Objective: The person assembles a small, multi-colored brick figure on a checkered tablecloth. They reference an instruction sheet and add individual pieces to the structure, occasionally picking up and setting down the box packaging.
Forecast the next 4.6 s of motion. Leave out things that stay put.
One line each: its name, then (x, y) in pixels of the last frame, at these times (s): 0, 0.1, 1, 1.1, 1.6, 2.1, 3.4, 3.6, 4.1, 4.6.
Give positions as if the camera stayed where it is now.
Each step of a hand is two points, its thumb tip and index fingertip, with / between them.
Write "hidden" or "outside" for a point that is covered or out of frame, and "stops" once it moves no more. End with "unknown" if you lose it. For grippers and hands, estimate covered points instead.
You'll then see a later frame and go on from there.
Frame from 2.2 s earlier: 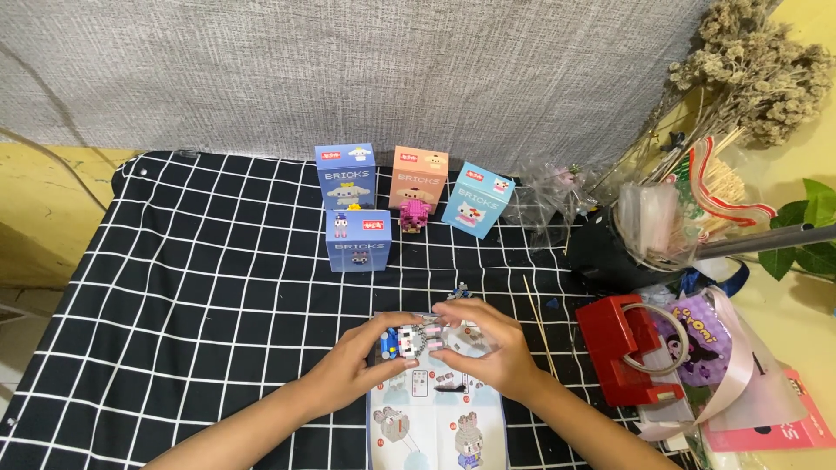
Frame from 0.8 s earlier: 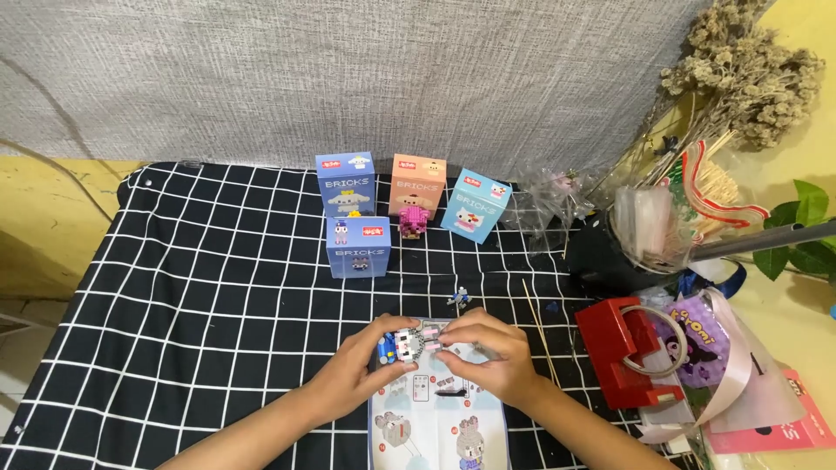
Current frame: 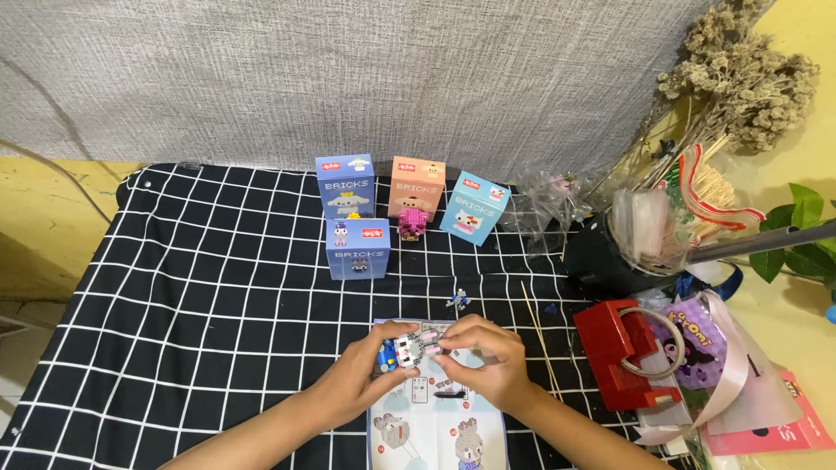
gray and blue brick rabbit figure: (409, 350) (408, 349) (421, 329) (421, 329) (418, 330) (417, 336) (418, 341) (419, 342) (414, 347) (411, 357)
left hand: (412, 372)/(415, 330) (412, 371)/(417, 328) (406, 354)/(408, 317) (399, 341)/(410, 313) (406, 351)/(414, 316) (413, 363)/(413, 322) (407, 349)/(425, 326) (408, 351)/(424, 329) (416, 371)/(415, 326) (415, 379)/(416, 340)
right hand: (433, 360)/(440, 346) (434, 359)/(439, 343) (447, 341)/(451, 324) (448, 338)/(452, 322) (441, 344)/(444, 313) (431, 354)/(436, 322) (433, 352)/(431, 327) (435, 351)/(433, 327) (437, 356)/(434, 335) (438, 359)/(433, 346)

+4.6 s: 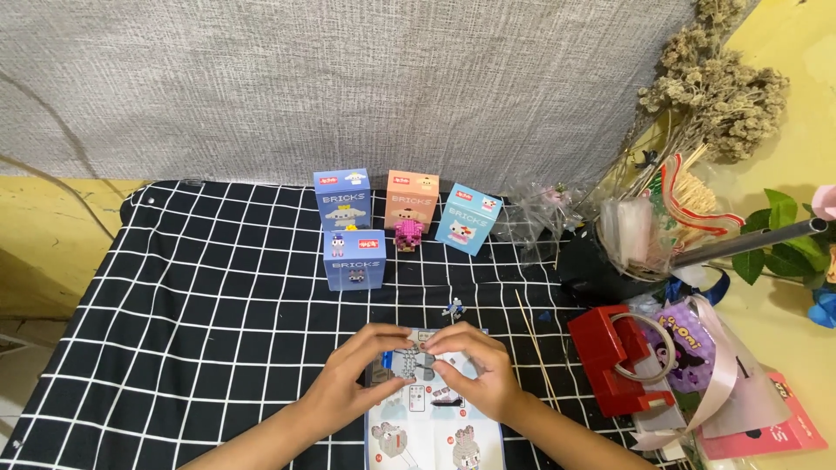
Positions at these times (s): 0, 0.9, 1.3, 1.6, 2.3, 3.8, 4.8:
gray and blue brick rabbit figure: (408, 362) (403, 381) (406, 393) (404, 396) (397, 370) (394, 375) (400, 388)
left hand: (411, 384)/(412, 345) (409, 401)/(418, 360) (424, 422)/(430, 378) (425, 425)/(431, 383) (418, 395)/(417, 343) (413, 395)/(399, 345) (415, 413)/(416, 372)
right hand: (433, 364)/(429, 351) (432, 416)/(432, 365) (429, 415)/(435, 383) (430, 418)/(435, 384) (429, 393)/(432, 373) (435, 379)/(429, 355) (437, 386)/(427, 371)

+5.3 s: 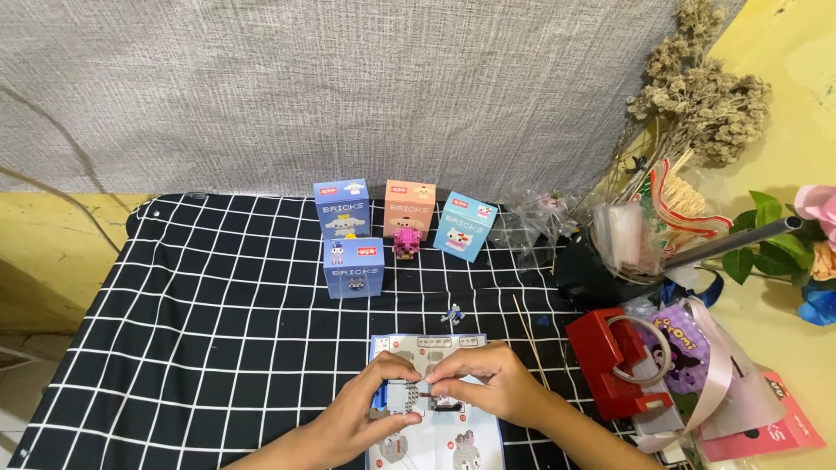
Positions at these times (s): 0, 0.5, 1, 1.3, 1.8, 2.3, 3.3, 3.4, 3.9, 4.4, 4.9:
gray and blue brick rabbit figure: (398, 396) (399, 396) (397, 383) (406, 372) (415, 369) (416, 367) (415, 361) (415, 361) (414, 359) (417, 352) (420, 364)
left hand: (415, 420)/(417, 378) (416, 420)/(419, 378) (416, 406)/(406, 352) (414, 400)/(407, 351) (416, 393)/(409, 351) (410, 386)/(412, 348) (410, 383)/(408, 346) (410, 383)/(409, 347) (410, 383)/(399, 347) (400, 375)/(397, 346) (401, 385)/(399, 350)
right hand: (435, 393)/(426, 378) (436, 391)/(425, 377) (433, 384)/(425, 368) (442, 375)/(433, 358) (446, 370)/(439, 355) (449, 365)/(442, 351) (440, 386)/(435, 340) (438, 384)/(433, 339) (439, 373)/(434, 336) (447, 369)/(441, 327) (452, 387)/(444, 347)

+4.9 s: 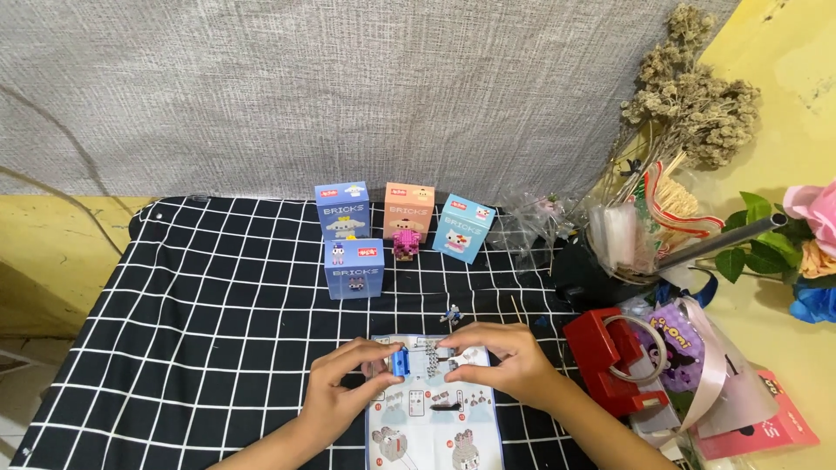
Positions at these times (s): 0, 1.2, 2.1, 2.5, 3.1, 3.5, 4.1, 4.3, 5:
gray and blue brick rabbit figure: (419, 362) (421, 364) (433, 361) (434, 373) (426, 432) (427, 431) (428, 389) (426, 379) (432, 392)
left hand: (400, 382)/(399, 347) (407, 401)/(395, 373) (404, 384)/(405, 365) (414, 397)/(410, 353) (400, 464)/(409, 406) (405, 456)/(408, 410) (407, 411)/(430, 351) (418, 421)/(425, 350) (418, 430)/(422, 378)
right hand: (451, 383)/(442, 345) (456, 372)/(454, 354) (451, 395)/(463, 325) (451, 398)/(446, 346) (450, 448)/(435, 403) (450, 444)/(438, 403) (447, 403)/(440, 367) (455, 388)/(447, 351) (457, 370)/(448, 352)

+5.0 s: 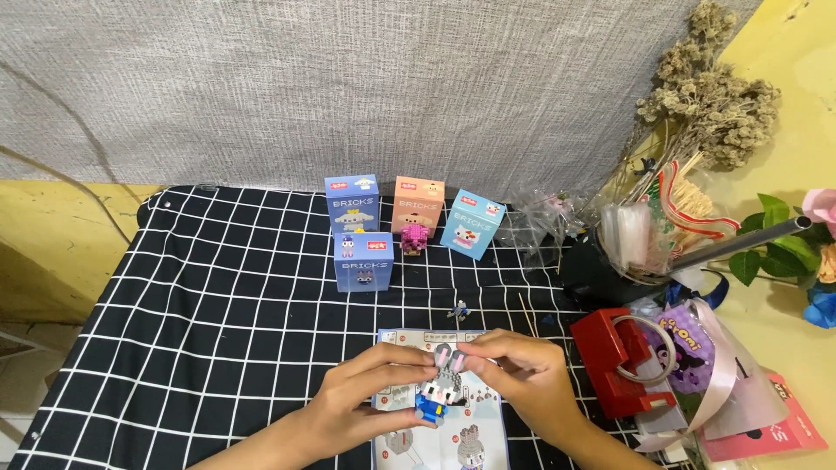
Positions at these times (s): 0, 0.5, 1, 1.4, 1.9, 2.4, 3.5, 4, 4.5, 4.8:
gray and blue brick rabbit figure: (441, 388) (445, 397) (439, 377) (433, 386) (432, 388) (429, 368) (427, 324) (437, 328) (447, 345) (460, 358)
left hand: (428, 425)/(432, 373) (428, 440)/(437, 380) (427, 435)/(438, 347) (430, 421)/(433, 358) (432, 422)/(432, 361) (447, 407)/(430, 354) (415, 306)/(425, 297) (421, 321)/(428, 307) (429, 352)/(433, 338) (442, 369)/(443, 354)
right hand: (466, 366)/(458, 348) (471, 377)/(463, 358) (471, 387)/(478, 358) (471, 399)/(475, 373) (469, 401)/(473, 376) (450, 342)/(442, 333) (436, 329)/(438, 298) (440, 334)/(435, 313) (444, 355)/(440, 332) (450, 375)/(450, 339)

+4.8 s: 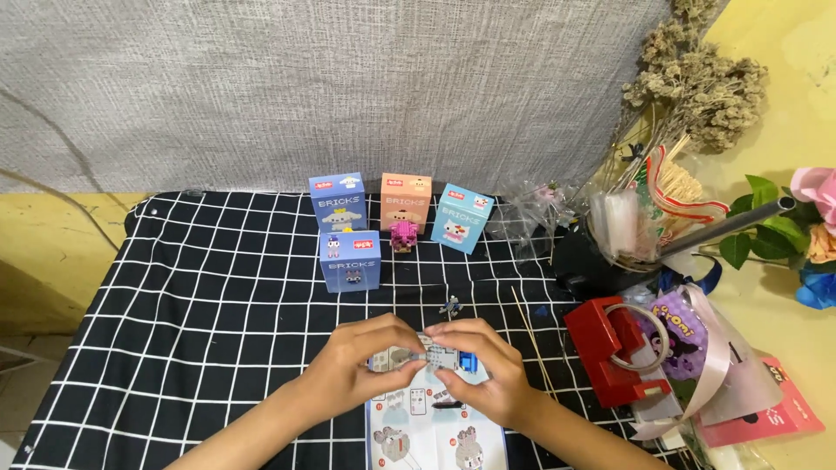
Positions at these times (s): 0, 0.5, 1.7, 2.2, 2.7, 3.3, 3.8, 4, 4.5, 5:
gray and blue brick rabbit figure: (444, 356) (454, 380) (445, 386) (452, 375) (451, 375) (450, 369) (436, 375) (431, 367) (426, 360) (421, 345)
left hand: (425, 368)/(426, 354) (417, 396)/(417, 368) (400, 381)/(417, 366) (406, 428)/(422, 344) (418, 393)/(404, 368) (419, 387)/(403, 361) (421, 399)/(435, 346) (416, 390)/(430, 340) (410, 381)/(426, 328) (408, 356)/(420, 311)
right hand: (435, 373)/(434, 337) (446, 406)/(455, 363) (453, 416)/(449, 356) (456, 403)/(458, 344) (455, 405)/(459, 344) (454, 400)/(457, 339) (448, 412)/(456, 357) (450, 396)/(449, 353) (473, 366)/(451, 351) (453, 364)/(444, 348)

